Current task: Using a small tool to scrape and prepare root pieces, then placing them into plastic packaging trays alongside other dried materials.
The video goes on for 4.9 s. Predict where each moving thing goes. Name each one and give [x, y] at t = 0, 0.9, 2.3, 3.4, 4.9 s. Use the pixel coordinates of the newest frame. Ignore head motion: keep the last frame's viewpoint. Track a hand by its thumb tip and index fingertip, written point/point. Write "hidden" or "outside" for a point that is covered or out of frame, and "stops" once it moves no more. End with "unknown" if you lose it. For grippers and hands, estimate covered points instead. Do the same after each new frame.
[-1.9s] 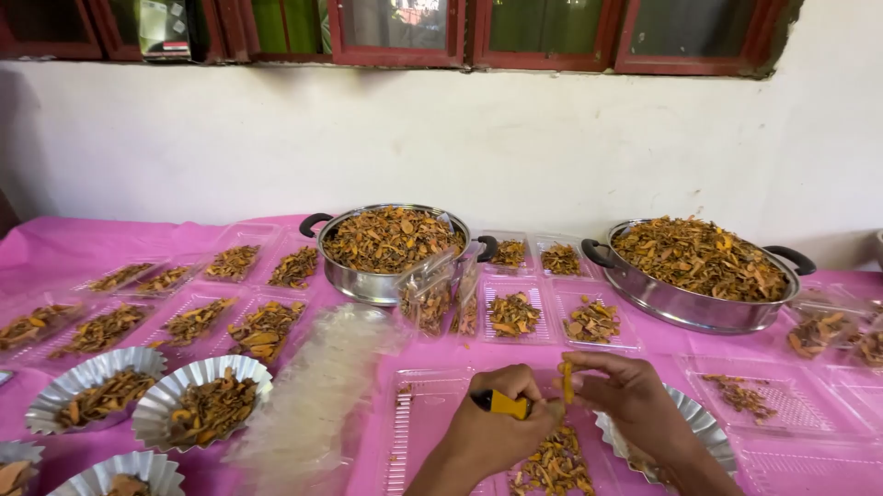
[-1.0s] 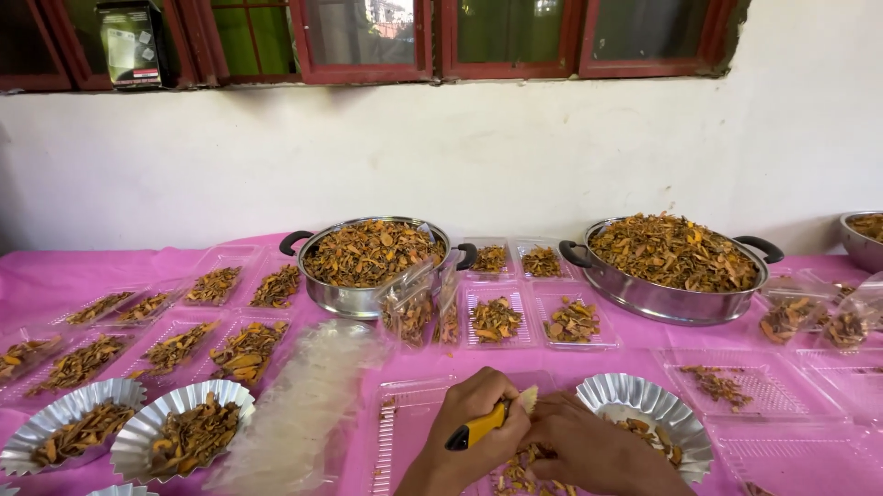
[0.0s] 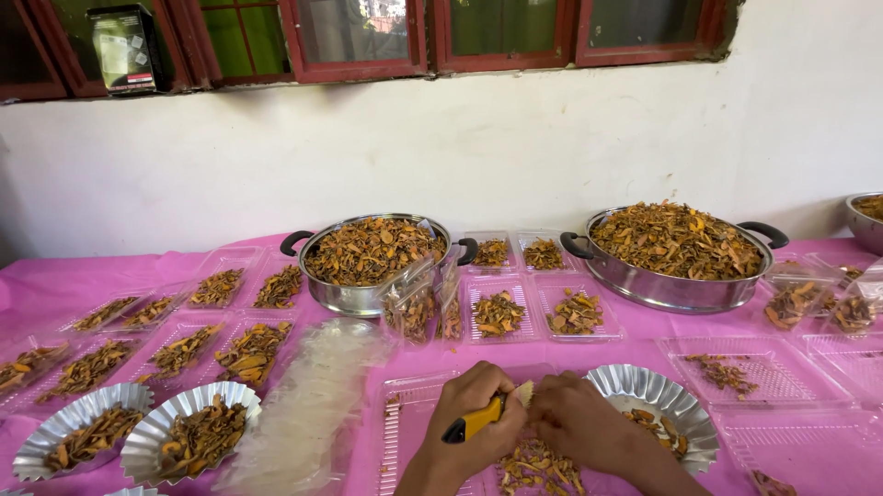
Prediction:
left hand: [508, 397]/[503, 404] [517, 395]/[506, 407] [528, 398]/[528, 397] [519, 386]/[511, 399] [513, 388]/[515, 394]
right hand: [541, 424]/[538, 431] [535, 390]/[527, 389] [538, 387]/[525, 387] [636, 414]/[615, 405] [529, 425]/[537, 431]

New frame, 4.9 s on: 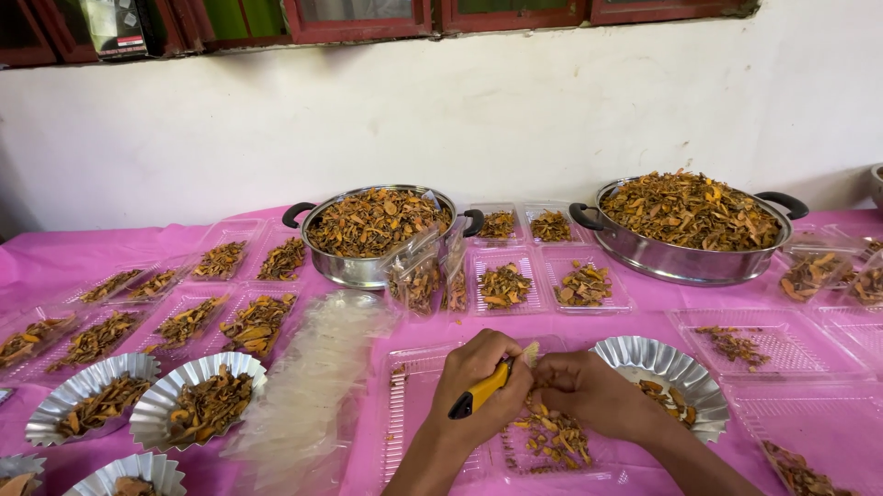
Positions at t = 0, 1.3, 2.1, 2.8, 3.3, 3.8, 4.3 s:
small brush with yellow and black handle: [490, 384] [488, 379] [494, 385] [478, 374] [474, 370] [488, 382] [485, 381]
dried root piece: hidden [533, 347] [536, 343] [538, 355] [539, 348] [555, 346] hidden
left hand: [515, 360]/[516, 366] [532, 357]/[521, 370] [532, 366]/[526, 375] [517, 361]/[517, 367] [518, 361]/[518, 366] [535, 362]/[530, 365] [515, 356]/[518, 362]
right hand: [531, 397]/[539, 402] [535, 373]/[531, 348] [540, 368]/[533, 346] [548, 362]/[534, 355] [543, 368]/[536, 348] [554, 359]/[543, 344] [564, 390]/[555, 380]

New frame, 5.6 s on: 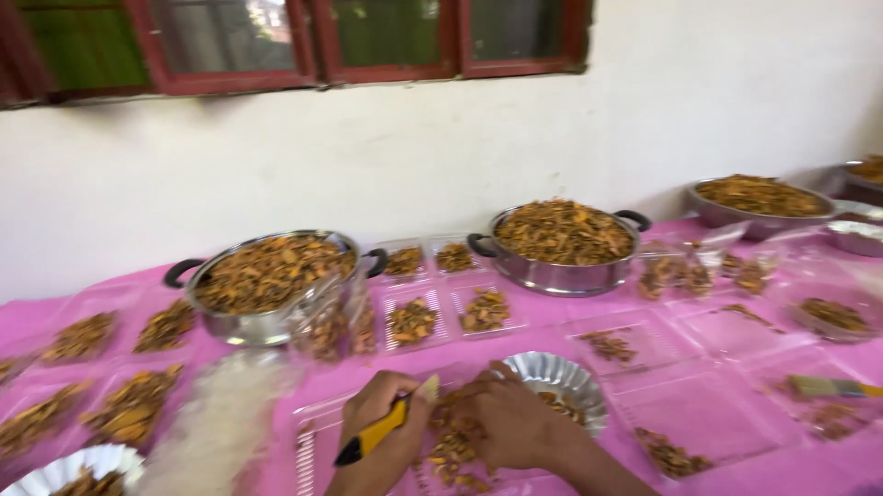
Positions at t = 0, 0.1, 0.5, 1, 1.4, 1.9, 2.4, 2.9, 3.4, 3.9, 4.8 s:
small brush with yellow and black handle: [384, 428] [390, 423] [402, 417] [401, 417] [396, 421] [405, 421] [399, 420] [397, 422] [407, 423] [382, 423] [388, 414]
dried root piece: hidden hidden hidden hidden [456, 402] [456, 381] hidden hidden hidden hidden hidden
left hand: [421, 394]/[420, 394] [433, 386]/[426, 401] [430, 391]/[425, 405] [428, 395]/[426, 406] [425, 399]/[427, 410] [439, 402]/[435, 413] [427, 398]/[431, 407] [424, 398]/[427, 402] [433, 398]/[429, 410] [432, 389]/[430, 391] [436, 393]/[435, 401]
right hand: [478, 439]/[447, 425] [473, 450]/[443, 430] [475, 445]/[467, 450] [475, 443]/[473, 454] [459, 406]/[455, 402] [467, 386]/[455, 376] [489, 386]/[481, 396] [476, 450]/[468, 454] [480, 453]/[479, 450] [464, 399]/[460, 394] [470, 388]/[464, 384]

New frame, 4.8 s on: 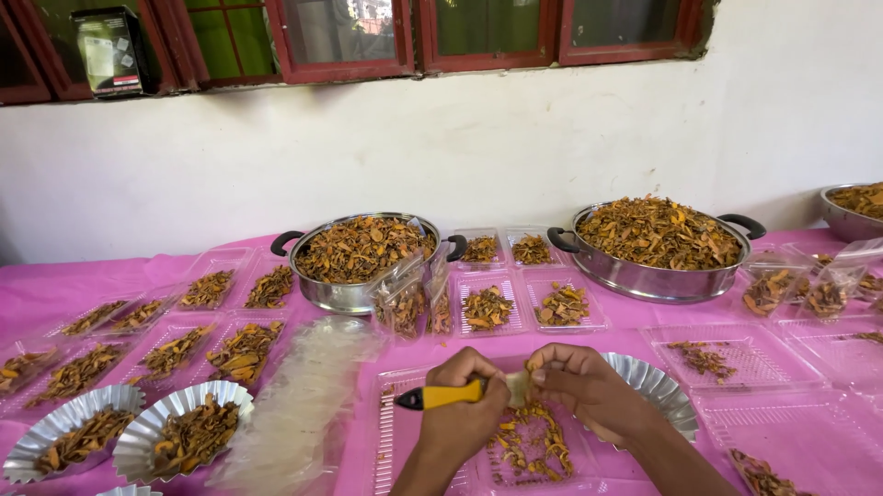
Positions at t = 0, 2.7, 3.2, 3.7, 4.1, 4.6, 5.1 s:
small brush with yellow and black handle: [454, 394] [476, 409] [481, 408] [459, 396] stops
left hand: [501, 379]/[499, 387] [510, 389]/[509, 394] [512, 391]/[507, 399] [492, 369]/[493, 377] [489, 371]/[486, 377] [494, 368]/[485, 380] [487, 369]/[482, 380]

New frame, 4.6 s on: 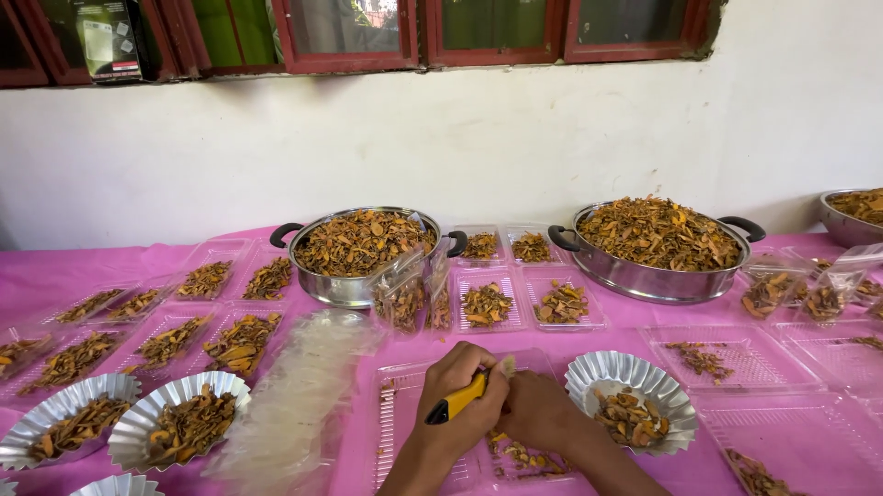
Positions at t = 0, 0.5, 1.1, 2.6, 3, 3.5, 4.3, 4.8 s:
dried root piece: hidden hidden [515, 356] [516, 345] [538, 337] hidden hidden hidden
dried root piece: hidden hidden hidden hidden hidden hidden [531, 385] [542, 368]
left hand: [501, 365]/[492, 377] [493, 365]/[488, 376] [490, 372]/[488, 380] [501, 367]/[494, 376] [509, 366]/[496, 381] [500, 365]/[495, 376] [500, 373]/[499, 378] [511, 380]/[508, 386]
right hand: [497, 415]/[506, 417] [498, 419]/[516, 419] [519, 365]/[506, 368] [521, 356]/[512, 339] [545, 350]/[533, 339] [571, 424]/[549, 401] [531, 387]/[519, 387] [541, 375]/[530, 366]

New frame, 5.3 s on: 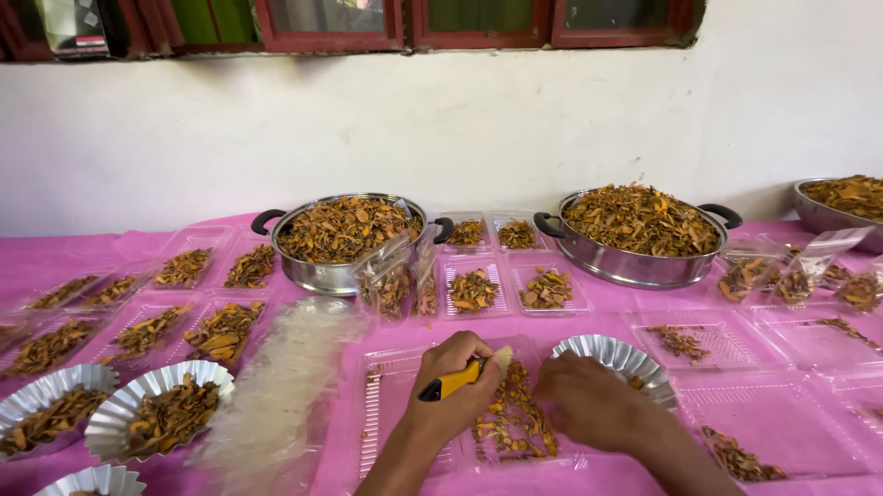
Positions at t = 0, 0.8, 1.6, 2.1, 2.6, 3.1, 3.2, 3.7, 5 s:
right hand: [561, 409]/[542, 408] [527, 394]/[526, 404] [518, 365]/[508, 363] [559, 383]/[553, 386] [498, 407]/[511, 412] [515, 367]/[510, 368] [514, 365]/[508, 363] [518, 355]/[516, 353] [538, 359]/[533, 362]

